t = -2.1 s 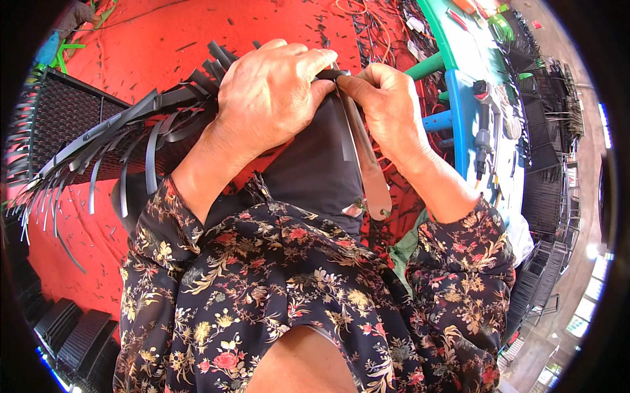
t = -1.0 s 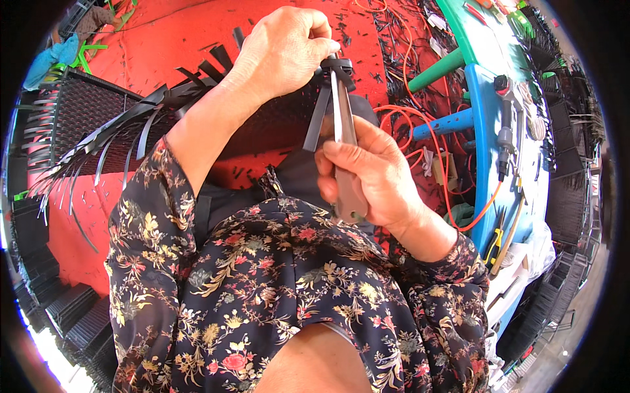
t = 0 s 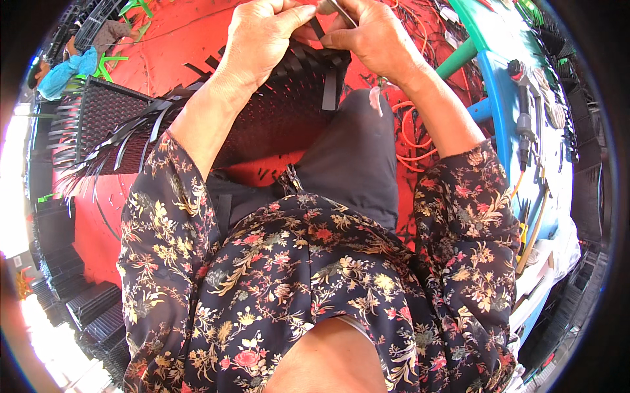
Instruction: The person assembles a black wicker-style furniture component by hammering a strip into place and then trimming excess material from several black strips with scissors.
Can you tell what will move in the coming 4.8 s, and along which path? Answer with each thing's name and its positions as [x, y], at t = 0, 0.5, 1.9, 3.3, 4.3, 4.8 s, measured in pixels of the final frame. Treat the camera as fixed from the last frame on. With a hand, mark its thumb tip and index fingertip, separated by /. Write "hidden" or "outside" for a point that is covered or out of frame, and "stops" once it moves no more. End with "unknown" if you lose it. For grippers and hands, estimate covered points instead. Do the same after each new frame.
black woven wicker panel: [241, 123] [168, 119] [213, 135] [165, 129] [157, 131] [155, 131]
flat metal weaving blade with rag tie: [349, 20] [372, 19] [349, 64] [352, 52] [379, 49] [402, 96]
left hand: [308, 13]/[311, 20] [319, 62]/[319, 49] [327, 42]/[321, 47] [297, 12]/[306, 10] [305, 70]/[317, 60] [304, 65]/[313, 65]
right hand: [324, 37]/[330, 15] [338, 19]/[351, 4] [312, 86]/[327, 49] [319, 42]/[322, 29] [365, 37]/[356, 39] [417, 124]/[403, 88]

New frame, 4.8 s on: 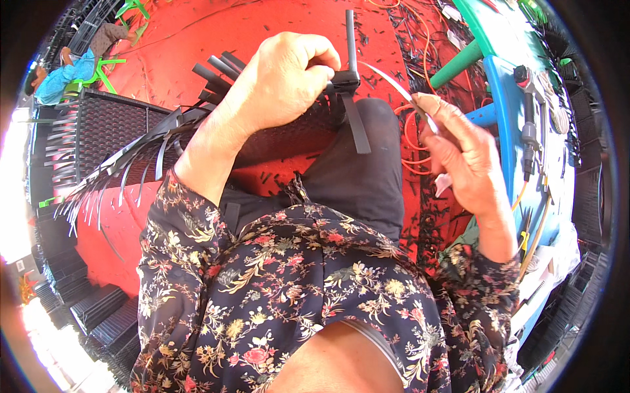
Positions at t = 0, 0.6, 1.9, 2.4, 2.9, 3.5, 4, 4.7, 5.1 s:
black woven wicker panel: [167, 138] [184, 163] [199, 167] [200, 168] [213, 172] [211, 171] [217, 171] [208, 165] [198, 160]
flat metal weaving blade with rag tie: [418, 108] [438, 114] [432, 142] [441, 131] [439, 142] [418, 135] [438, 128] [399, 153] [385, 136]
left hand: [322, 72]/[331, 72] [356, 118]/[361, 98] [366, 132]/[373, 114] [363, 129]/[372, 116] [356, 139]/[368, 132] [352, 130]/[361, 127] [360, 134]/[368, 133] [352, 124]/[354, 116] [345, 105]/[333, 81]
right hand: [432, 136]/[420, 99] [480, 129]/[445, 101] [465, 180]/[441, 145] [470, 147]/[442, 120] [479, 161]/[443, 127] [464, 157]/[423, 129] [460, 148]/[427, 142] [415, 173]/[401, 144] [381, 145]/[388, 122]

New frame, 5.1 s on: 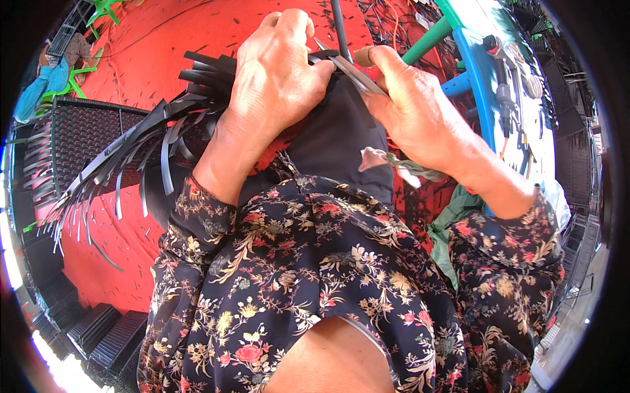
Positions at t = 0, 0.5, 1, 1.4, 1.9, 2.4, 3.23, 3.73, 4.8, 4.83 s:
black woven wicker panel: [162, 133] [156, 129] [183, 102] [178, 115] [176, 113] [146, 128] [115, 156] [116, 153] stops
flat metal weaving blade with rag tie: [369, 86] [393, 115] [392, 116] [369, 100] [364, 89] [348, 109] [389, 100] [391, 89] [397, 91] [398, 91]
yellow-handled scissors: hidden hidden [531, 137] [531, 137] [531, 137] hidden hidden [542, 94] outside outside
left hand: [322, 59]/[306, 33] [325, 54]/[313, 22] [317, 50]/[322, 37] [314, 41]/[310, 39] [308, 31]/[295, 41] [290, 43]/[293, 44] [331, 44]/[320, 46] [342, 42]/[332, 39] [352, 58]/[343, 49] [352, 59]/[342, 50]
right hand: [365, 96]/[371, 71] [348, 76]/[345, 62] [331, 46]/[327, 26] [509, 178]/[530, 173] [512, 194]/[524, 190] [525, 138]/[530, 134] [539, 137]/[543, 138] [536, 99]/[535, 96] [399, 1]/outside [402, 2]/outside

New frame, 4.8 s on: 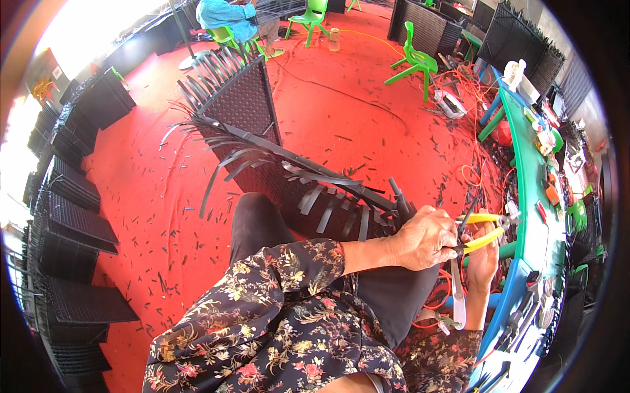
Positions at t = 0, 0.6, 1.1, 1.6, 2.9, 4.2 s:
black woven wicker panel: [276, 167] [296, 172] [332, 190] [333, 192] [330, 190] [344, 201]
flat metal weaving blade with rag tie: [458, 290] [461, 289] [453, 287] [453, 289] [447, 288] [443, 289]
yellow-handled scissors: [488, 228] [512, 244] [470, 254] [467, 248] [465, 256] hidden
left hand: [450, 259]/[449, 250] [459, 251]/[456, 243] [454, 238]/[449, 234] [454, 239]/[448, 236] [446, 233]/[448, 229] [445, 241]/[444, 237]
right hand: [494, 240]/[484, 212] [507, 250]/[511, 231] [454, 274]/[476, 238] [455, 269]/[471, 237] [450, 279]/[463, 252] [456, 239]/[456, 228]

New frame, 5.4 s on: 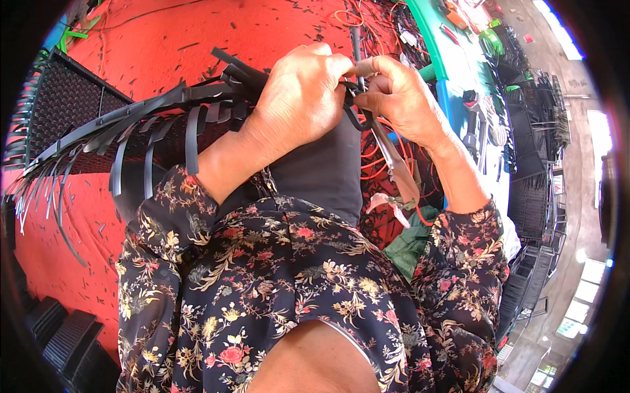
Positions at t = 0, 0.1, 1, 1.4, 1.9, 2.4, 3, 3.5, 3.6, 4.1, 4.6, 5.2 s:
black woven wicker panel: [157, 123] [157, 124] [108, 136] [108, 137] [110, 140] stops
flat metal weaving blade with rag tie: [392, 157] [389, 156] [389, 149] [387, 145] [399, 153] stops
left hand: [337, 83]/[344, 71] [335, 82]/[346, 77] [349, 109]/[352, 92] [347, 110]/[353, 89] [346, 106]/[350, 86] [347, 107]/[353, 82] [350, 108]/[353, 86] [352, 109]/[357, 88] [351, 108]/[356, 88] [351, 110]/[359, 86] stops
right hand: [356, 102]/[355, 76] [354, 102]/[355, 70] [371, 137]/[375, 107] [370, 129]/[366, 102] [365, 113]/[367, 102] [367, 109]/[368, 103] [361, 110]/[374, 99] [366, 103]/[374, 99] [364, 104]/[374, 100] [372, 103]/[375, 110] [365, 110]/[378, 115] [369, 104]/[375, 115]

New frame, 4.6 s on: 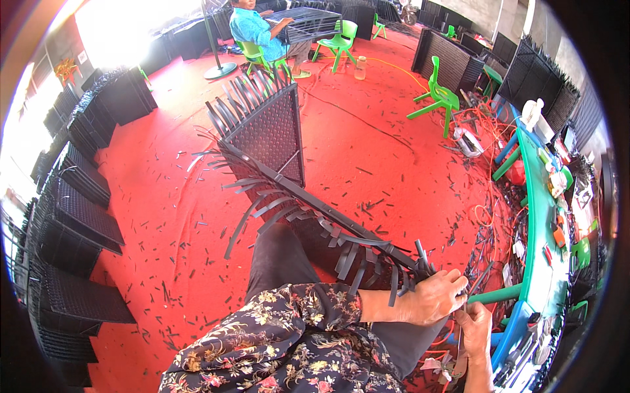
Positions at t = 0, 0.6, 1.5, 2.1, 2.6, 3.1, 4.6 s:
black woven wicker panel: [297, 206] [298, 208] [295, 194] [328, 225] [348, 230] [350, 234] [340, 224]
flat metal weaving blade with rag tie: [462, 346] [463, 345] [468, 314] [460, 345] [453, 341] stops
left hand: [451, 308]/[463, 295] [449, 310]/[462, 295] [462, 302]/[457, 297] [450, 303]/[458, 295] [436, 301]/[458, 289] [443, 290]/[458, 276] [449, 270]/[447, 265]
right hand: [457, 311]/[462, 317] [461, 308]/[460, 316] [460, 305]/[465, 304] [453, 308]/[455, 316] [450, 304]/[442, 318] [441, 308]/[451, 314] [443, 306]/[443, 320]

